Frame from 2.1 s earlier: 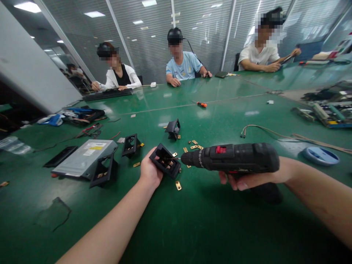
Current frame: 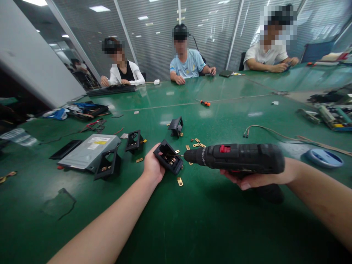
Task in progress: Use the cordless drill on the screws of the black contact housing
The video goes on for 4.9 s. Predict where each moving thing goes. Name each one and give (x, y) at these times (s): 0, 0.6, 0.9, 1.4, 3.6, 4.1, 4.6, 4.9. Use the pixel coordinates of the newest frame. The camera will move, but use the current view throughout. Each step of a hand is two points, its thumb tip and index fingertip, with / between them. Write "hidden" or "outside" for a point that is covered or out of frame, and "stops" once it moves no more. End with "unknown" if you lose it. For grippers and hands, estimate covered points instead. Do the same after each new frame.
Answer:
black cordless drill: (238, 158) (238, 158) (237, 159) (238, 158) (231, 165) (232, 167) (234, 170) (232, 166)
right hand: (245, 191)/(223, 175) (245, 192)/(224, 176) (245, 193)/(225, 178) (245, 192)/(225, 177) (256, 213)/(220, 189) unknown

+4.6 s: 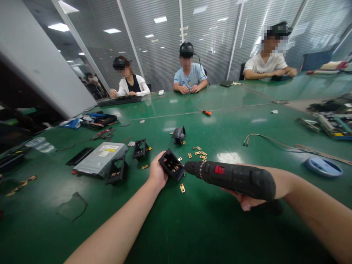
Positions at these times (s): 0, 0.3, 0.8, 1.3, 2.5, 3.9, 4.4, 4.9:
right hand: (252, 223)/(238, 204) (253, 219)/(226, 193) (249, 210)/(222, 188) (253, 214)/(222, 186) (250, 210)/(226, 189) (246, 211)/(228, 193) (246, 209)/(225, 190) (247, 209)/(229, 192)

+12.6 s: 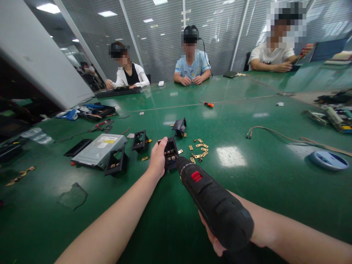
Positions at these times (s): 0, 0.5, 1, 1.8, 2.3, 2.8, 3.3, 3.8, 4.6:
left hand: (167, 137)/(168, 143) (173, 140)/(170, 143) (175, 143)/(170, 143) stops
right hand: (208, 248)/(205, 230) (207, 249)/(204, 227) (206, 239)/(205, 224) (212, 255)/(203, 225) (208, 248)/(205, 230) outside/(206, 234) (212, 260)/(204, 229) (211, 229)/(204, 223) (210, 237)/(200, 213)

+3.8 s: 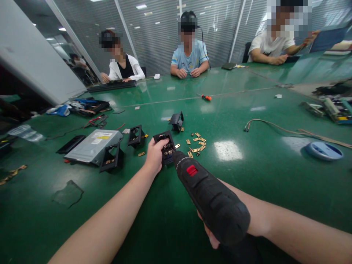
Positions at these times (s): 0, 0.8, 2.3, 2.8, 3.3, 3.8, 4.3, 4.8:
right hand: (206, 223)/(200, 216) (205, 230)/(196, 207) (202, 232)/(194, 207) (201, 233)/(192, 211) (204, 230)/(200, 219) (201, 226)/(196, 215) (201, 228)/(194, 209) (202, 239)/(196, 214)

